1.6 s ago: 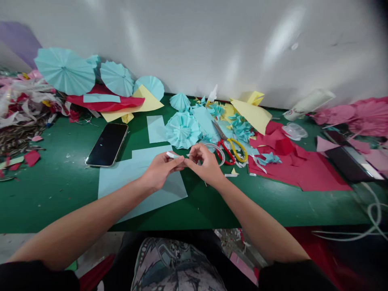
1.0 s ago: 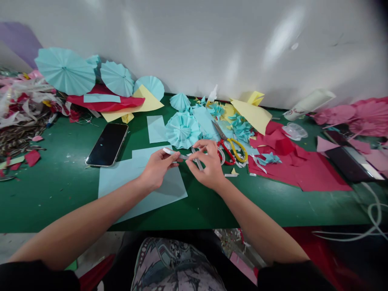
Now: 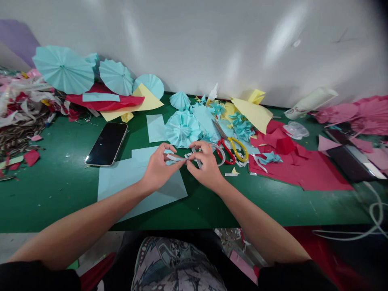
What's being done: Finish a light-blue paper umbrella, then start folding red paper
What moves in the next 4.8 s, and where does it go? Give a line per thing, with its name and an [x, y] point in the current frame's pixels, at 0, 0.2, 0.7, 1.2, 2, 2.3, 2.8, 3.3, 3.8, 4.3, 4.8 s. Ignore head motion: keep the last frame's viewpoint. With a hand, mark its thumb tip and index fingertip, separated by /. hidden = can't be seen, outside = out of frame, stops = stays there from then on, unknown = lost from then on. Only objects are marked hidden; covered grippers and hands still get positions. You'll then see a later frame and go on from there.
narrow light-blue paper strip: [175, 158] [175, 158] [175, 156] [174, 155] [175, 157] [175, 159] [174, 158] [174, 158] [174, 158] [175, 151] [174, 150]
left hand: [185, 160]/[175, 154] [185, 160]/[174, 154] [184, 157]/[174, 152] [185, 158]/[174, 153] [184, 159]/[171, 155] [184, 161]/[173, 156] [183, 160]/[171, 154] [183, 161]/[171, 156] [182, 160]/[171, 155] [177, 151]/[166, 149] [179, 153]/[168, 149]

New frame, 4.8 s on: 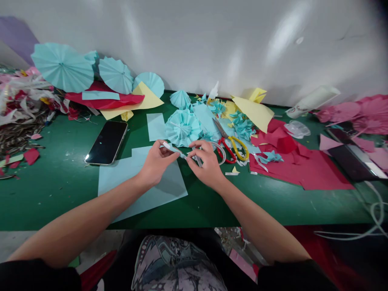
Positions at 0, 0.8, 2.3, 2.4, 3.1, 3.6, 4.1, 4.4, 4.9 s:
right hand: [188, 158]/[189, 161] [190, 159]/[192, 164] [189, 157]/[187, 146] [189, 157]/[186, 146] [192, 150]/[191, 143] [192, 151]/[190, 142] [193, 149]/[190, 144] [194, 147]/[192, 143] [196, 144]/[194, 143]

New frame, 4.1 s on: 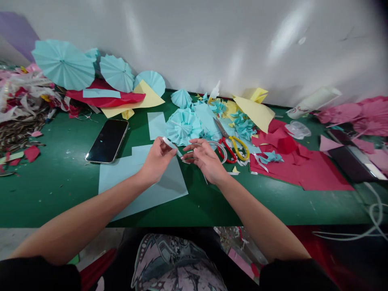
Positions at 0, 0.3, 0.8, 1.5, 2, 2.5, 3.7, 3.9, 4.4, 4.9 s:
narrow light-blue paper strip: [173, 146] [173, 146] [174, 149] [174, 154] [180, 163] [171, 147] [185, 159] [184, 159] [182, 167] [183, 166]
left hand: [177, 148]/[170, 147] [177, 148]/[166, 145] [178, 150]/[170, 145] [176, 153]/[175, 150] [182, 163]/[185, 169] [177, 149]/[166, 136] [182, 164]/[182, 168] [183, 161]/[181, 167] [182, 161]/[181, 168] [182, 160]/[184, 165]
right hand: [194, 148]/[191, 143] [195, 146]/[193, 142] [197, 143]/[195, 142] [201, 141]/[197, 141] [210, 136]/[199, 140] [214, 135]/[200, 140] [187, 157]/[188, 160] [189, 157]/[192, 157] [189, 160]/[188, 162] [188, 162]/[186, 164]

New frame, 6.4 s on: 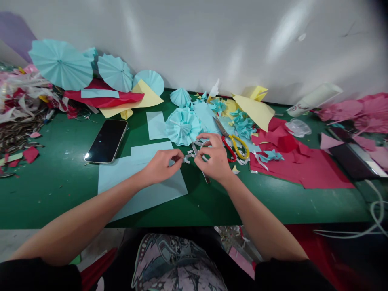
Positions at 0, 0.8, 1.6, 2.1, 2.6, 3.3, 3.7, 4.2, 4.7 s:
left hand: [181, 160]/[183, 164] [182, 159]/[183, 164] [184, 158]/[182, 164] [183, 158]/[181, 164] [183, 156]/[184, 163] [184, 156]/[182, 164] [181, 156]/[179, 165] [181, 153]/[181, 163] [185, 158]/[190, 160]
right hand: [198, 154]/[202, 163] [197, 149]/[197, 149] [202, 139]/[195, 142] [206, 137]/[199, 140] [206, 136]/[200, 140] [205, 137]/[198, 140] [200, 147]/[197, 140] [188, 166]/[188, 146] [175, 177]/[169, 163]

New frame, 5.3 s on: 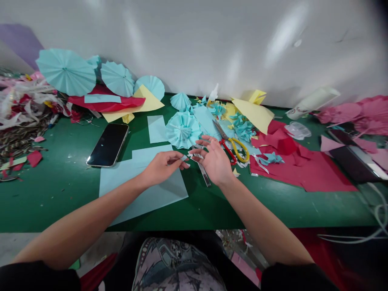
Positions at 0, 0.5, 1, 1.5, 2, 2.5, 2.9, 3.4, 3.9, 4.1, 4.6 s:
light-blue paper umbrella: [183, 129] [183, 129] [183, 129] [183, 129] [183, 129] [196, 118] [193, 50] [207, 77] [217, 74] [212, 73] [210, 81]
narrow light-blue paper strip: [184, 159] [186, 159] [189, 160] [199, 147] [211, 92] [220, 100] [224, 108] [225, 109] [221, 97] [217, 99] [205, 109]
left hand: [184, 160]/[187, 163] [188, 160]/[187, 152] [190, 161]/[188, 153] [175, 144]/[173, 142] [178, 118]/[170, 133] [174, 127]/[174, 132] [191, 96]/[194, 96] [214, 119]/[206, 118] [217, 128]/[212, 95] [214, 130]/[209, 97] [206, 115]/[199, 103]
right hand: [212, 138]/[205, 138] [185, 160]/[184, 160] [187, 161]/[188, 160] [197, 145]/[198, 146] [211, 95]/[213, 93] [222, 101]/[221, 100] [225, 106]/[228, 111] [227, 96]/[227, 98] [224, 97]/[223, 94] [222, 100]/[221, 96] [209, 109]/[206, 115]

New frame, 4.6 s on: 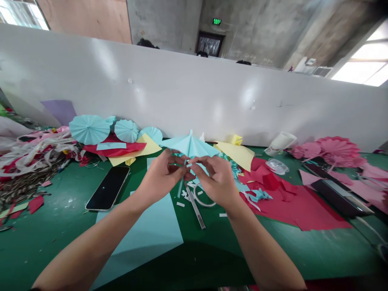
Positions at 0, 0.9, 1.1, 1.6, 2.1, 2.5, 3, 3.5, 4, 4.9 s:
light-blue paper umbrella: [190, 146] [193, 146] [193, 145] [192, 144] [191, 144] [192, 145] [192, 145] [192, 146] [192, 146] [185, 140]
narrow light-blue paper strip: [189, 163] [191, 158] [194, 159] [199, 160] [201, 159] [202, 160] [201, 160] [197, 159] [194, 159] [185, 159]
left hand: [190, 167]/[185, 158] [193, 164]/[188, 155] [191, 165]/[187, 155] [189, 163]/[186, 153] [189, 162]/[185, 152] [189, 164]/[186, 153] [188, 164]/[185, 153] [189, 165]/[187, 156] [187, 167]/[186, 156] [185, 158]/[180, 152]
right hand: [190, 164]/[189, 167] [199, 160]/[192, 160] [195, 161]/[194, 161] [192, 157]/[198, 166] [192, 155]/[201, 154] [193, 155]/[201, 156] [193, 156]/[201, 158] [189, 156]/[197, 157] [187, 156]/[188, 160] [191, 159]/[187, 160]

